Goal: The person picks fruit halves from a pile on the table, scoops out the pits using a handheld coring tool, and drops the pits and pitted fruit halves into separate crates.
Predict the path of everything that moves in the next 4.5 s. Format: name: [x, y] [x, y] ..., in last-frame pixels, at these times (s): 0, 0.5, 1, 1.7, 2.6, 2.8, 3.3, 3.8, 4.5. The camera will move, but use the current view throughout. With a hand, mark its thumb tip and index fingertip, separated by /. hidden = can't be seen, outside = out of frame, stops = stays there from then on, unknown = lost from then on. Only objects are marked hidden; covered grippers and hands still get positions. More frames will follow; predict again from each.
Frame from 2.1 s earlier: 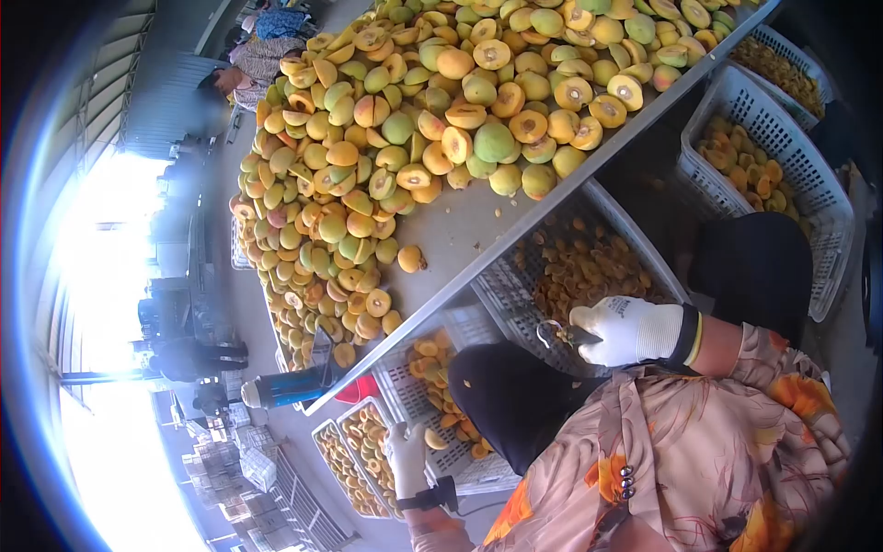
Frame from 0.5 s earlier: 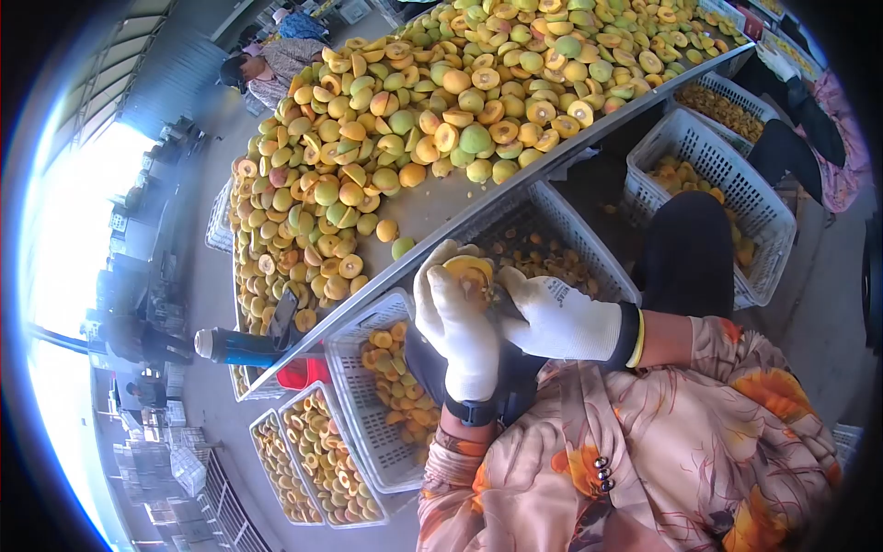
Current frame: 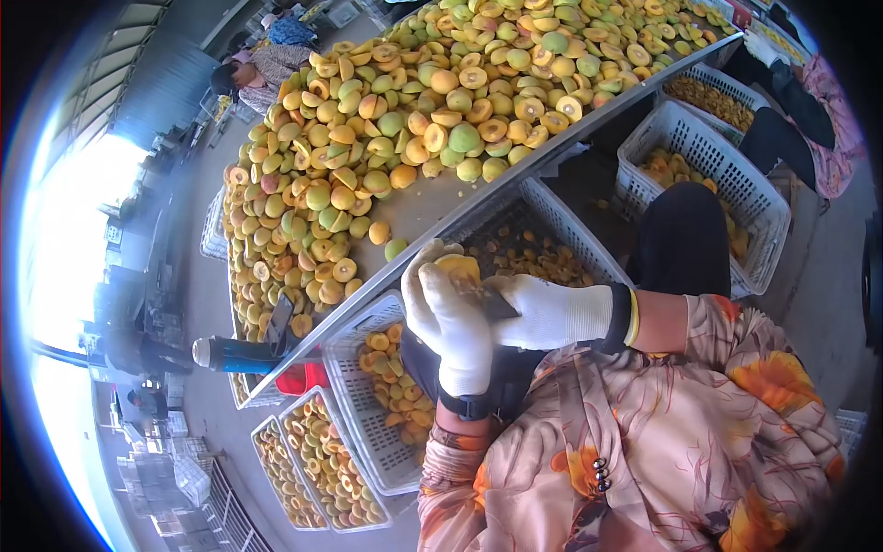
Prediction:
metal coring tool: [493, 302] [503, 300] [505, 298] [527, 285] [482, 262] [499, 278] [503, 296] [508, 285] [528, 284]
yellow peach half: [459, 272] [479, 265] [478, 265] hidden hidden hidden hidden hidden hidden
green peach half: [396, 250] [396, 250] [396, 250] [396, 250] [449, 239] [466, 255] [478, 264] [489, 246] [382, 346]
left hand: [423, 266]/[435, 244] [449, 249]/[465, 239] [440, 250]/[465, 238] [351, 326]/[338, 322] [430, 259]/[432, 213] [443, 255]/[454, 224] [441, 248]/[466, 236] [456, 225]/[485, 221] [369, 323]/[359, 319]
right hand: [490, 334]/[478, 311] [494, 317]/[490, 299] [508, 340]/[524, 341] [537, 298]/[541, 289] [494, 283]/[493, 264] [503, 298]/[501, 274] [500, 317]/[491, 304] [514, 323]/[530, 324] [540, 293]/[541, 284]

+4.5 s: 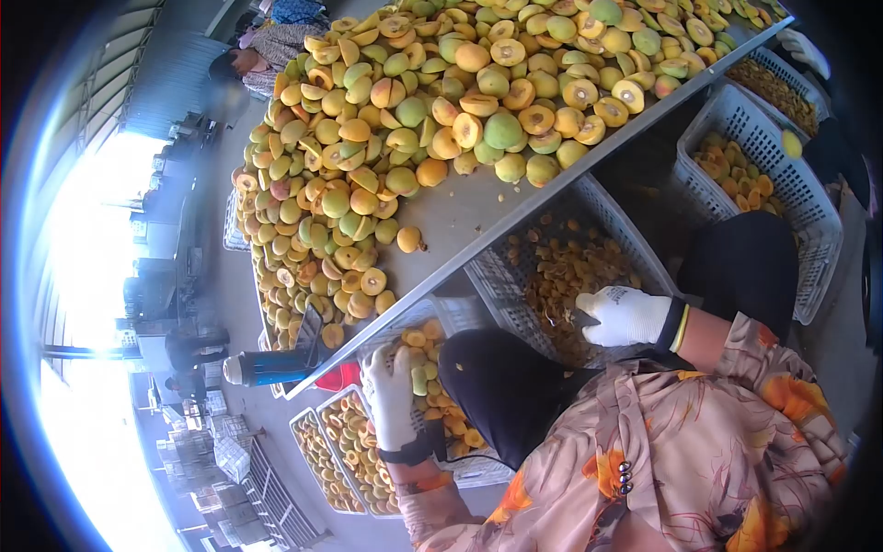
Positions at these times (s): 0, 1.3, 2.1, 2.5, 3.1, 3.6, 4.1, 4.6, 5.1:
metal coring tool: [578, 317] [560, 360] [575, 323] [558, 322] [517, 337] [559, 378] [562, 351] [558, 361] [562, 348]
orange-yellow peach half: [410, 239] [534, 348] hidden hidden hidden hidden hidden hidden hidden
yellow peach half with pale pit: [373, 282] [373, 282] [373, 282] [373, 275] [488, 324] [531, 362] [540, 344] [534, 342] [544, 328]
left hand: [403, 353]/[392, 346] [490, 328]/[523, 305] [377, 343]/[369, 341] [385, 279]/[358, 273] [467, 315]/[476, 298] [491, 356]/[511, 321] [517, 323]/[540, 301] [499, 319]/[530, 302] [523, 306]/[543, 291]
right hand: [590, 331]/[592, 316] [550, 387]/[541, 356] [587, 344]/[590, 322] [570, 337]/[575, 320] [519, 367]/[519, 336] [548, 397]/[544, 369] [570, 375]/[564, 346] [559, 403]/[555, 386] [571, 387]/[582, 379]

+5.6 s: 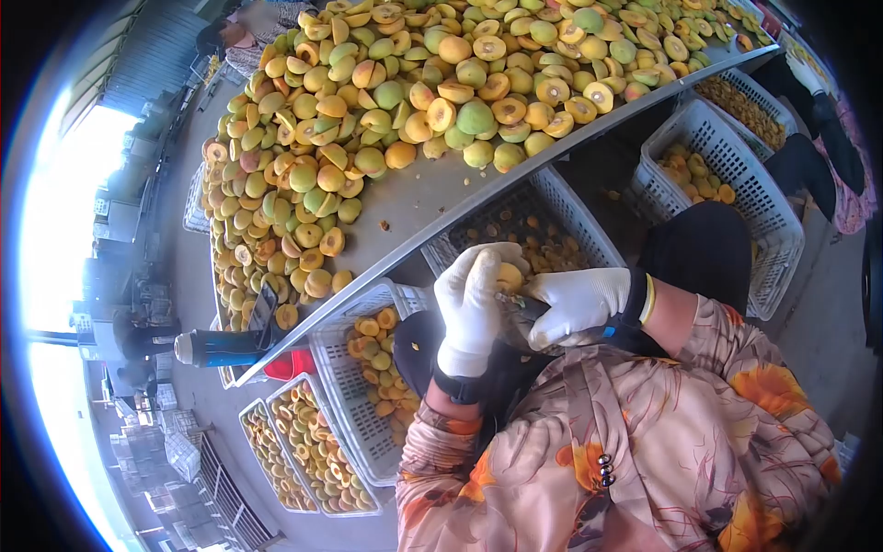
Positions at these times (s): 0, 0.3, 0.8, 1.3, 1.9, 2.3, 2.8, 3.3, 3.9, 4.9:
metal coring tool: [521, 306] [513, 311] [527, 298] [513, 297] [474, 344] [493, 355] [496, 333] [499, 334] [498, 329] [541, 305]
yellow peach half with pale pit: [506, 277] [475, 276] hidden hidden hidden hidden hidden hidden hidden hidden
orange peach half: [333, 241] [333, 241] [333, 241] [338, 243] [438, 329] [456, 332] [460, 324] [464, 309] [471, 298] hidden
left hand: [490, 252]/[512, 254] [432, 256]/[474, 246] [324, 257]/[309, 254] [350, 244]/[329, 244] [420, 331]/[430, 290] [420, 337]/[436, 300] [429, 327]/[439, 293] [424, 304]/[445, 280] [435, 293]/[454, 264] [319, 322]/[301, 316]
right hand: [539, 349]/[538, 346] [534, 352]/[535, 348] [536, 309]/[540, 294] [525, 313]/[531, 294] [481, 364]/[478, 343] [486, 370]/[485, 353] [498, 350]/[502, 330] [499, 351]/[497, 341] [490, 353]/[481, 330] [560, 318]/[559, 304]

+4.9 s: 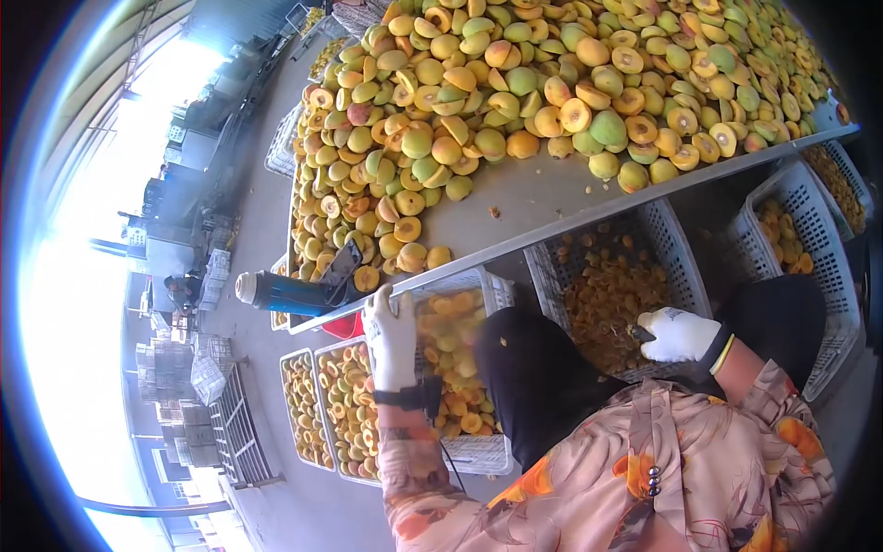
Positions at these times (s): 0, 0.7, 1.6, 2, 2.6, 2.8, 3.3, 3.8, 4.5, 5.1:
metal coring tool: [633, 333] [592, 312] [617, 366] [607, 353] [614, 335] [614, 333] [615, 317] [608, 321] [601, 328] [575, 413]
yellow-orange peach half: [411, 257] [518, 273] [613, 339] [603, 324] [610, 313] [612, 302] [601, 290] [588, 290] [588, 297] [617, 343]
left hand: [409, 296]/[390, 285] [488, 292]/[500, 242] [584, 329]/[592, 296] [568, 309]/[588, 292] [589, 297]/[595, 282] [589, 281]/[601, 274] [583, 266]/[599, 274] [571, 268]/[586, 267] [565, 278]/[589, 263] [584, 303]/[636, 302]
right hand: [648, 350]/[649, 336] [590, 349]/[595, 317] [601, 385]/[603, 363] [599, 373]/[597, 354] [610, 349]/[620, 327] [607, 353]/[611, 337] [614, 333]/[615, 313] [601, 346]/[595, 329] [589, 347]/[588, 333] [598, 466]/[599, 455]

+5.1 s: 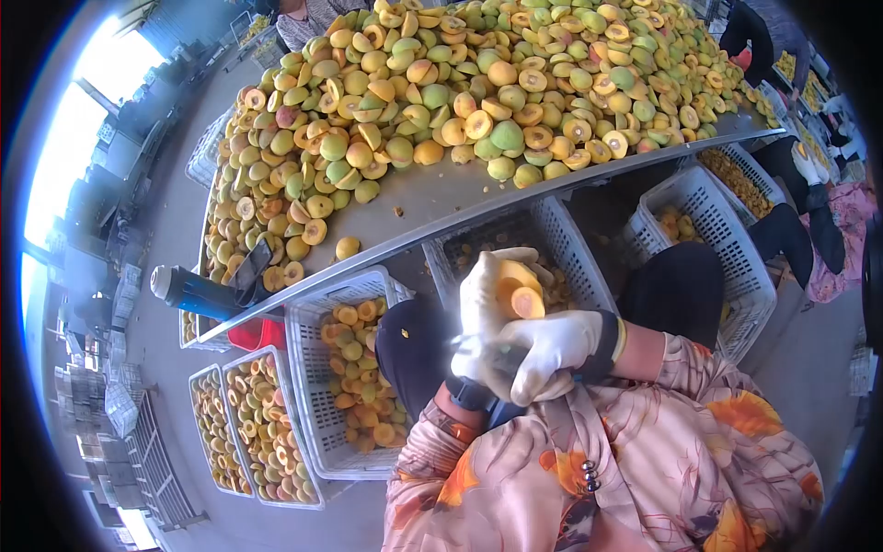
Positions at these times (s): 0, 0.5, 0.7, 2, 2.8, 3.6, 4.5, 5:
metal coring tool: [486, 351] [531, 285] [520, 289] [525, 336] [517, 291] [515, 242] [522, 303] [546, 294]
small yellow peach half: [348, 247] [348, 247] [348, 247] [504, 299] hidden hidden hidden hidden
orange peach half: hidden hidden hidden hidden hidden [471, 214] [513, 262] [534, 260]
left hand: [481, 250]/[530, 257] [356, 338]/[340, 338] [337, 256]/[317, 250] [487, 269]/[518, 273] [403, 194]/[390, 177] [446, 198]/[469, 193] [479, 235]/[504, 231] [505, 228]/[540, 232]
right hand: [520, 400]/[519, 394] [535, 319]/[540, 316] [520, 318]/[529, 314] [526, 373]/[537, 376] [521, 305]/[519, 298] [522, 266]/[527, 249] [522, 334]/[504, 312] [559, 337]/[571, 335]

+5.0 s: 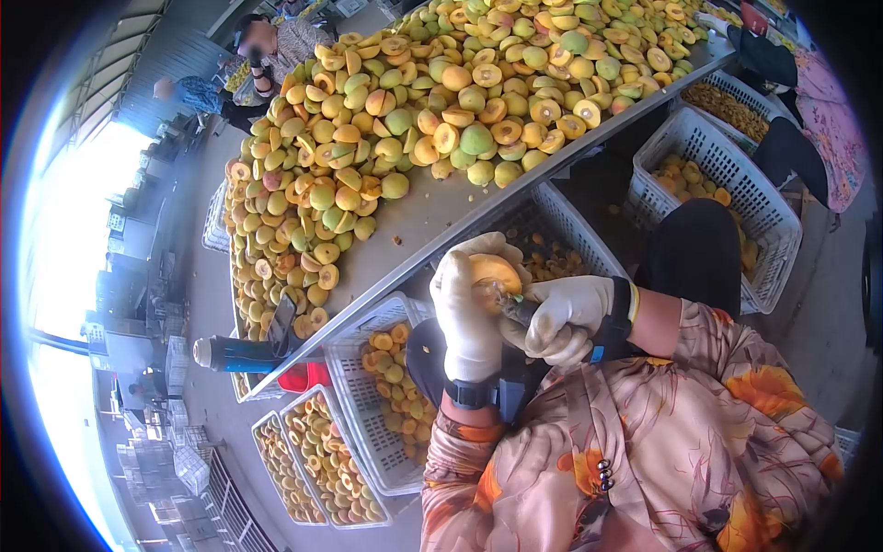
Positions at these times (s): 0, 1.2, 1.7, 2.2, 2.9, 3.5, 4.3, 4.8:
metal coring tool: [513, 306] [516, 280] [535, 280] [522, 283] [495, 324] [494, 313] [512, 286] [516, 284]
yellow peach half: hidden hidden hidden [404, 266] [463, 302] [462, 283] [487, 255] [491, 249]
left hand: [451, 259]/[498, 246] [353, 227]/[341, 200] [356, 188]/[339, 176] [386, 261]/[407, 244] [425, 301]/[442, 275] [425, 289]/[439, 256] [445, 238]/[479, 225] [462, 232]/[482, 222]
right hand: [533, 346]/[548, 341] [526, 287]/[528, 282] [549, 290]/[550, 281] [533, 300]/[535, 285] [498, 347]/[494, 322] [488, 331]/[489, 311] [521, 323]/[533, 325] [524, 316]/[516, 304]

